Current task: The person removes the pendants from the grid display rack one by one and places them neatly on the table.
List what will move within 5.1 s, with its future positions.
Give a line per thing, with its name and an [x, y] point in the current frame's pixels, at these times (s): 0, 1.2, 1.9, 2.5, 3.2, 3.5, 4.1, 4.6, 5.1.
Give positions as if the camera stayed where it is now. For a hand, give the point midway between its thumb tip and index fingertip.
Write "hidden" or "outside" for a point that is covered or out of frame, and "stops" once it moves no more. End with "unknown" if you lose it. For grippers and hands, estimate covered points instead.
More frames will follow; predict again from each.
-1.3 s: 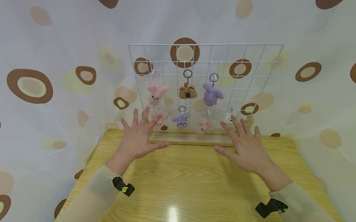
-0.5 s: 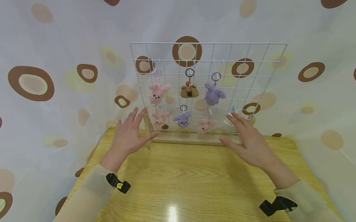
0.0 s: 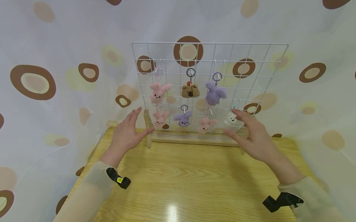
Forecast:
right hand: [230, 120] [233, 102] [231, 92] [231, 85] [226, 83] [225, 82] [223, 81] [221, 82] [220, 81]

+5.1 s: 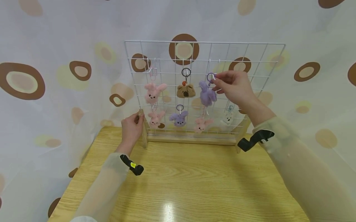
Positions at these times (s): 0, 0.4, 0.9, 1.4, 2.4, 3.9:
purple plush bunny keychain: [207, 95] [210, 95] [212, 97] [213, 100] [219, 111] [229, 147]
right hand: [216, 81] [217, 79] [219, 79] [221, 82] [227, 93] [236, 135]

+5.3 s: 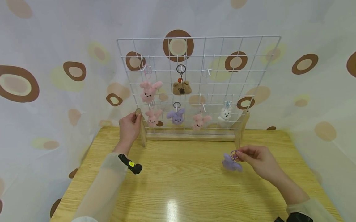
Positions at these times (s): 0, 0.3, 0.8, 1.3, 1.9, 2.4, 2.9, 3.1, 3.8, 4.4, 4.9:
right hand: [238, 152] [238, 156] [236, 157] [234, 151] [229, 146] [225, 146] [225, 146] [226, 145] [219, 135] [215, 121] [206, 106]

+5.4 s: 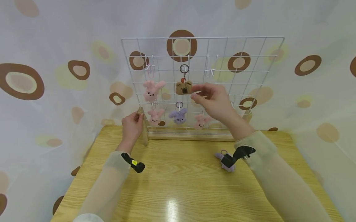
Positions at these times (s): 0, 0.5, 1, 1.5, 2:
right hand: [195, 94] [192, 84] [189, 79] [185, 76] [188, 74]

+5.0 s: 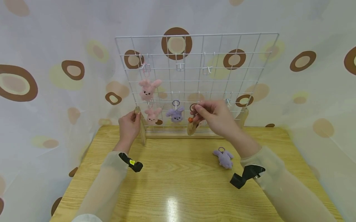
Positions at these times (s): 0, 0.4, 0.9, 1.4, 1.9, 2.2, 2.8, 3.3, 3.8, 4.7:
brown plush capybara keychain: [192, 126] [194, 136] [199, 145] [205, 151] [205, 157] [205, 161] [204, 163] [203, 161] [201, 159] [202, 156]
right hand: [196, 110] [198, 119] [204, 129] [208, 135] [209, 143] [209, 148] [209, 148] [208, 146] [206, 144] [206, 142]

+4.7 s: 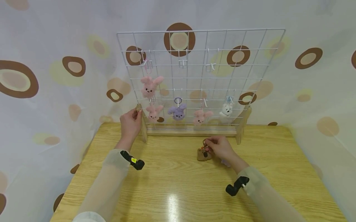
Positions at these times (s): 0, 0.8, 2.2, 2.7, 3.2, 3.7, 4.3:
right hand: [208, 140] [207, 139] [199, 134] [200, 124] [197, 115] [191, 106] [187, 97]

